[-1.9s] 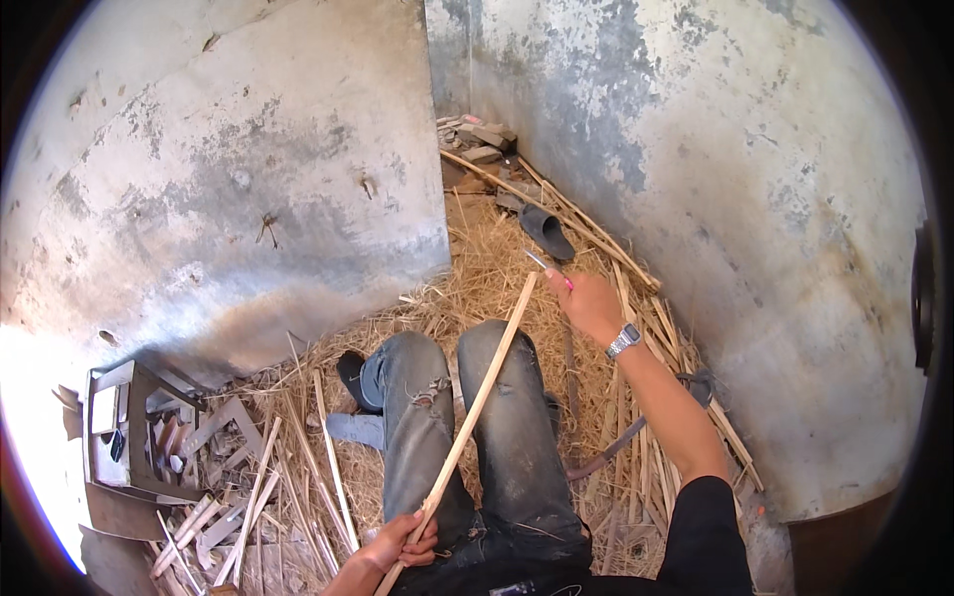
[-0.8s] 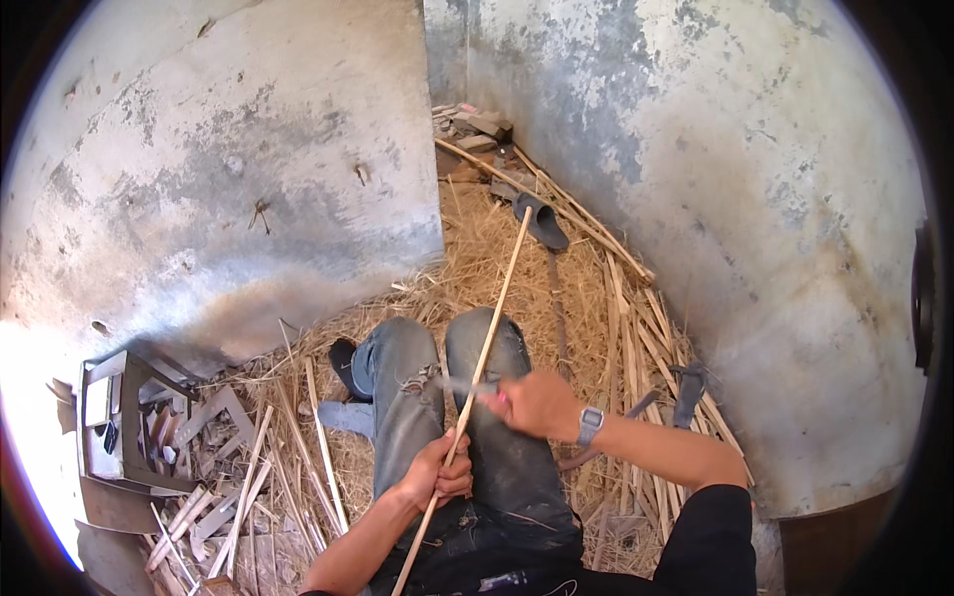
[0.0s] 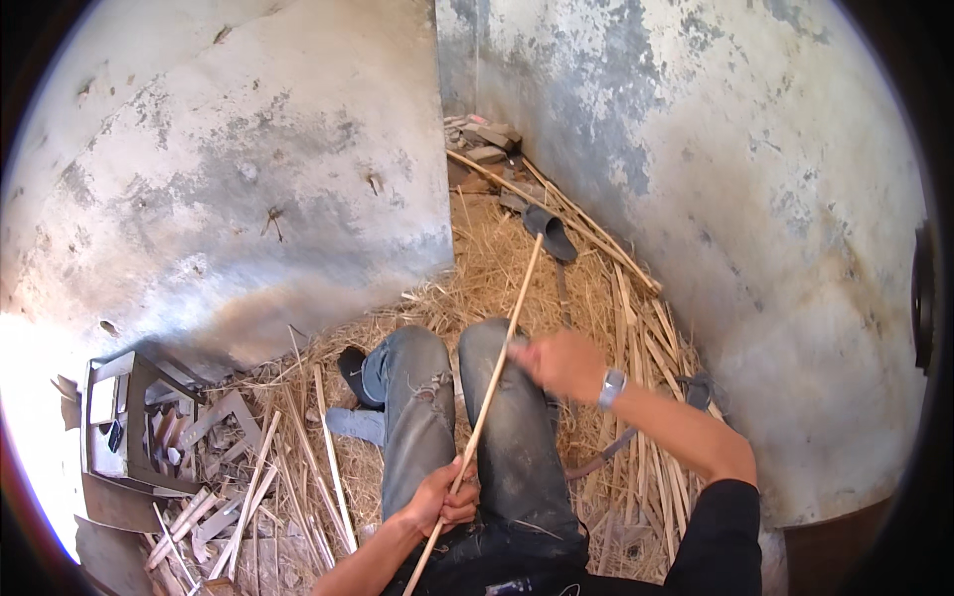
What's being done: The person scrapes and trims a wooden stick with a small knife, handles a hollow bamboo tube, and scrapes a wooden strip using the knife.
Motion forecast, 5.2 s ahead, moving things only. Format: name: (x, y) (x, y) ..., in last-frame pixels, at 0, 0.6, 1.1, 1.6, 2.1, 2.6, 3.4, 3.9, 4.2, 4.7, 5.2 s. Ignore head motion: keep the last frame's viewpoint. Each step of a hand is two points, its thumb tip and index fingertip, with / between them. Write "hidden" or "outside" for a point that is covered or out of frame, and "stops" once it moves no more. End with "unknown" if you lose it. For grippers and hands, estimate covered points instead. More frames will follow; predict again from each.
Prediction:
long flat bamboo strip: (480, 423) (463, 438) (463, 444) (460, 454) (458, 454) (455, 465) (468, 470) (477, 444) (478, 438) (491, 423) (452, 472)
small knife with pink handle: (526, 347) (574, 270) (564, 285) (537, 297) (535, 344) (505, 369) (550, 408) (577, 306) (545, 342) (520, 405) (571, 323)
left hand: (457, 455)/(470, 478) (418, 495)/(425, 519) (413, 505)/(416, 531) (417, 504)/(419, 530) (416, 499)/(416, 527) (421, 498)/(422, 526) (458, 487)/(464, 503) (475, 461)/(467, 473) (477, 452)/(469, 464) (498, 425)/(495, 439) (436, 507)/(426, 514)
right hand: (491, 413)/(529, 415) (573, 277)/(593, 297) (569, 288)/(564, 277) (551, 306)/(536, 285) (536, 349)/(519, 329) (525, 387)/(502, 362) (551, 417)/(546, 392) (576, 313)/(575, 287) (550, 352)/(542, 328) (530, 408)/(518, 387) (571, 333)/(567, 309)

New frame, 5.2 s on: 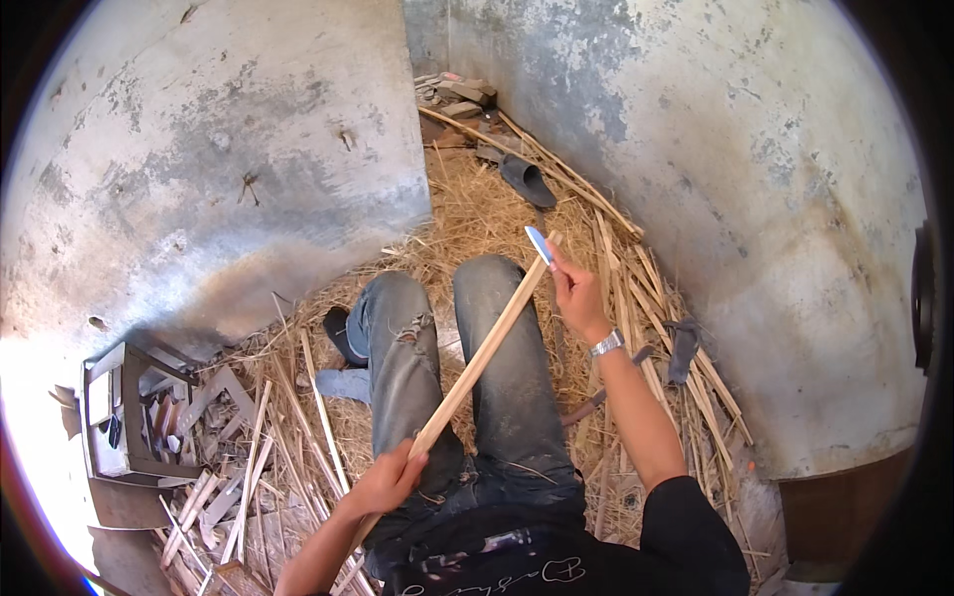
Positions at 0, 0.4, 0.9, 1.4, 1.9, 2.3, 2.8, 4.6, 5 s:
long flat bamboo strip: (440, 419) (431, 427) (451, 401) (470, 379) (441, 422) (460, 402) (466, 401) (480, 368) (480, 364)
small knife with pink handle: (550, 262) (536, 267) (509, 312) (514, 336) (544, 263) (518, 307) (518, 312) (538, 303) (523, 325)
left hand: (426, 456)/(418, 464) (414, 469)/(408, 478) (449, 420)/(446, 433) (474, 386)/(467, 397) (435, 449)/(424, 448) (455, 424)/(446, 428) (468, 412)/(457, 422) (486, 377)/(473, 390) (490, 376)/(478, 390)
right hand: (551, 272)/(546, 248) (539, 274)/(535, 247) (519, 318)/(505, 290) (518, 338)/(503, 314) (549, 267)/(543, 242) (525, 314)/(513, 291) (527, 320)/(515, 296) (542, 316)/(533, 311) (535, 327)/(524, 303)

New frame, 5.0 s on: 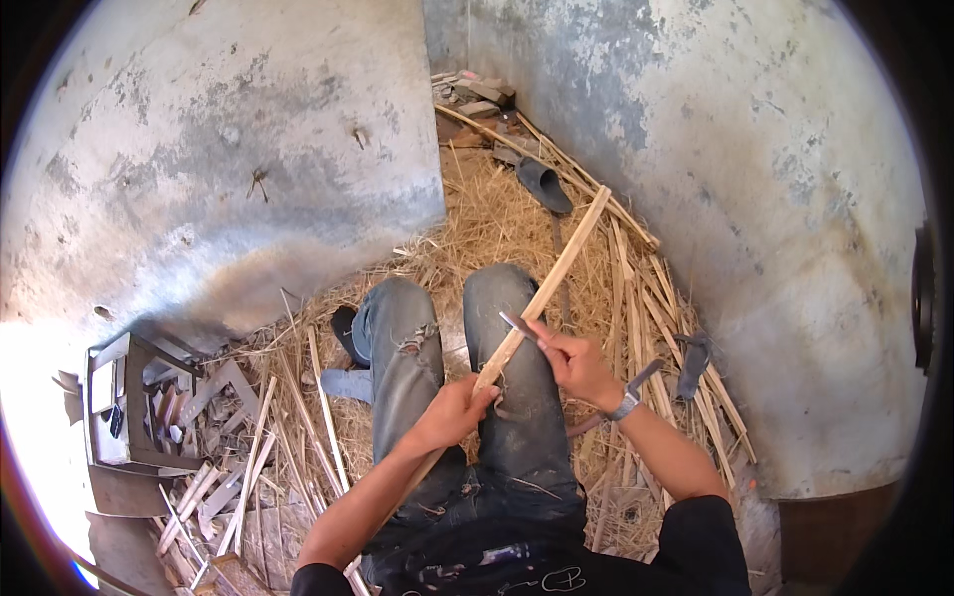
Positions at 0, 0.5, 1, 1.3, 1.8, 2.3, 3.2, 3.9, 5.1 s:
long flat bamboo strip: (489, 375) (493, 373) (487, 376) (486, 374) (468, 399) (456, 417) (464, 400) (480, 391) (507, 374)
small knife with pink handle: (535, 338) (524, 339) (517, 356) (524, 365) (565, 293) (599, 279) (576, 361) (523, 381) (542, 351)
left hand: (498, 389)/(486, 401) (500, 389)/(485, 392) (495, 385)/(485, 395) (489, 387)/(485, 403) (463, 428)/(451, 428) (431, 467)/(419, 466) (446, 418)/(466, 438) (475, 415)/(473, 396) (508, 392)/(517, 375)
right hand: (547, 340)/(537, 316) (542, 338)/(532, 325) (536, 356)/(524, 345) (531, 375)/(518, 353) (528, 313)/(568, 262) (596, 279)/(588, 272) (552, 371)/(555, 366) (502, 385)/(505, 384) (531, 353)/(554, 370)

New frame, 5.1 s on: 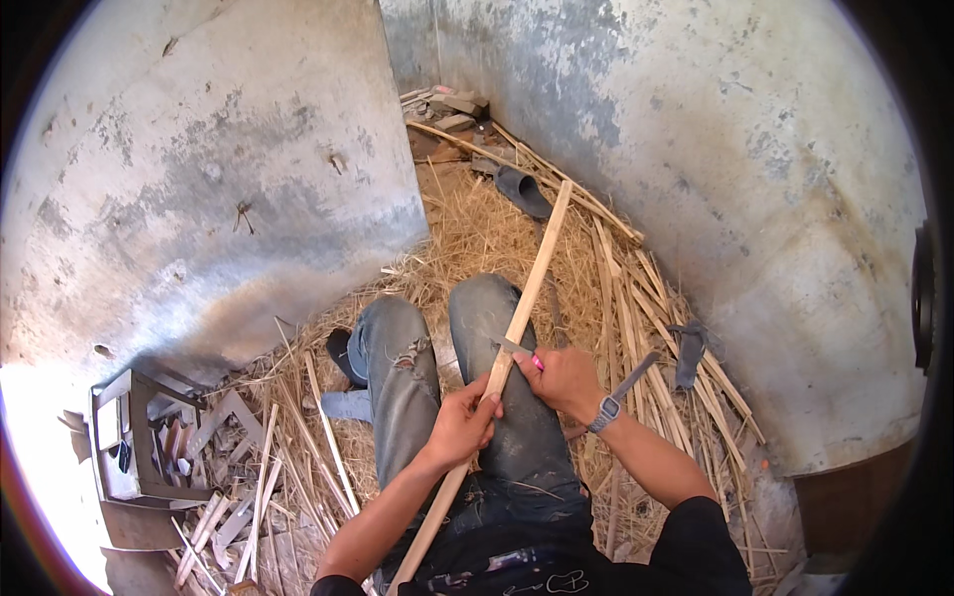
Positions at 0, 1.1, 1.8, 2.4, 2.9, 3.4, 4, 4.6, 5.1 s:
long flat bamboo strip: (496, 381) (489, 388) (483, 405) (471, 424) (488, 428) (422, 365) (481, 280) (595, 307) (568, 280)
small knife with pink handle: (529, 356) (522, 342) (535, 346) (534, 338) (579, 302) (592, 293) (507, 380) (616, 349) (582, 307)
left hand: (498, 399)/(507, 382) (486, 419)/(494, 396) (463, 459)/(473, 432) (437, 476)/(467, 458) (467, 478)/(470, 449) (419, 433)/(417, 396) (471, 229)/(459, 200) (343, 365)/(340, 345) (350, 370)/(346, 354)
right hand: (518, 358)/(543, 373) (524, 337)/(548, 346) (532, 337)/(558, 355) (509, 368)/(541, 378) (561, 299)/(580, 323) (581, 305)/(578, 305) (479, 408)/(475, 384) (601, 353)/(614, 364) (570, 312)/(579, 318)

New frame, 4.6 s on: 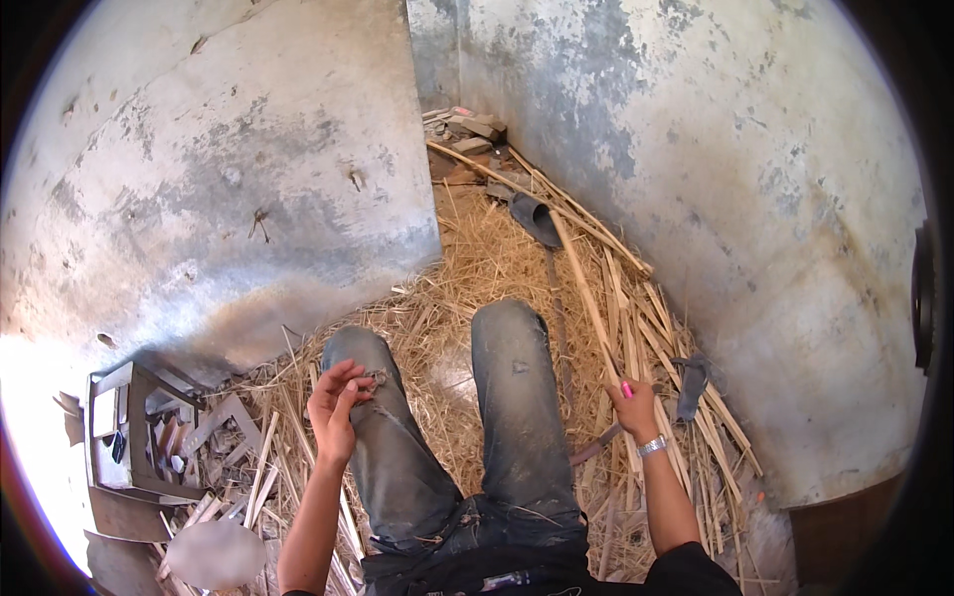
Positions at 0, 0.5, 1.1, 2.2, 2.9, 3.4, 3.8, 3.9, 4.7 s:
long flat bamboo strip: (604, 340) (578, 311) (587, 261) (736, 408) (405, 348) (303, 380) (273, 329) (342, 269) (426, 199)
small knife with pink handle: (622, 381) (591, 338) (627, 379) (807, 404) (525, 392) (427, 409) (466, 346) (489, 307) (459, 285)
dark gray slide sandal: (537, 221) (537, 221) (516, 96) (525, 388) stops
left hand: (354, 382)/(352, 362) (360, 387)/(358, 372) (350, 391)/(347, 378) (396, 438)/(395, 419) (336, 361)/(368, 306) (292, 372)/(290, 355) (326, 349)/(320, 334) (401, 352)/(402, 343) (376, 265)/(360, 214)
right hand: (608, 385)/(619, 397) (578, 343)/(587, 350) (610, 384)/(619, 365) (797, 436)/(802, 407) (532, 399)/(543, 374) (443, 387)/(428, 369) (430, 376)/(431, 331) (436, 316)/(451, 282) (436, 295)/(425, 284)

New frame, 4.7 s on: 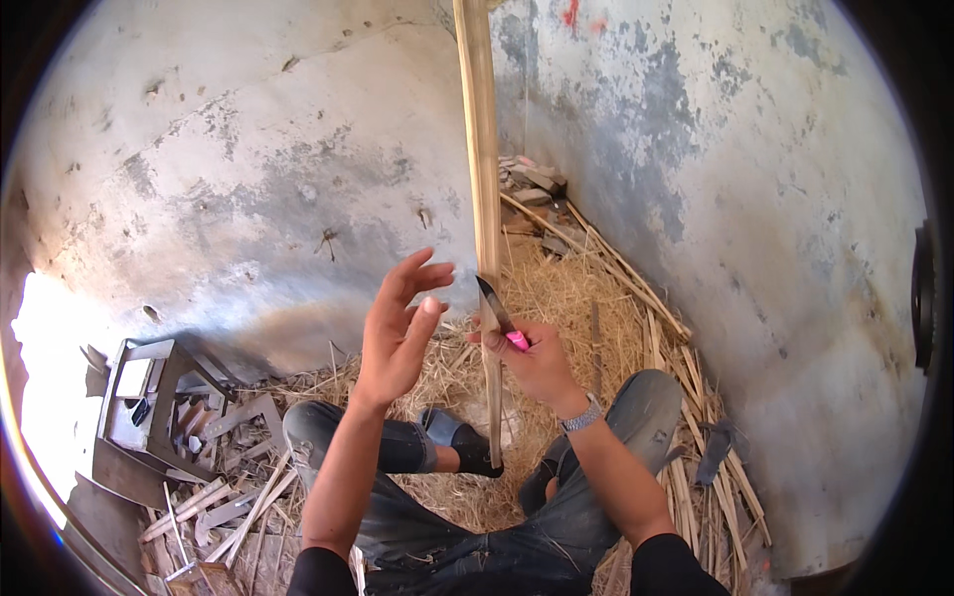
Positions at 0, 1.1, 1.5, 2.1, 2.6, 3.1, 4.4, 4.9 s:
long flat bamboo strip: (487, 246) (478, 248) (471, 255) (462, 253) (454, 252) (433, 261) (561, 400) (537, 428)
small knife with pink handle: (507, 326) (519, 335) (522, 338) (485, 384) (476, 356) (501, 400) (612, 372) (587, 396)
left hand: (440, 298)/(429, 251) (484, 246)/(490, 246) (477, 234)/(487, 250) (465, 242)/(478, 265) (451, 238)/(465, 261) (434, 221)/(438, 230) (472, 506)/(451, 473) (496, 477)/(501, 467)
right hand: (486, 332)/(477, 322) (548, 346)/(543, 374) (521, 339)/(507, 375) (495, 375)/(487, 410) (479, 364)/(472, 400) (504, 397)/(497, 425) (589, 372)/(576, 346) (587, 411)/(584, 434)

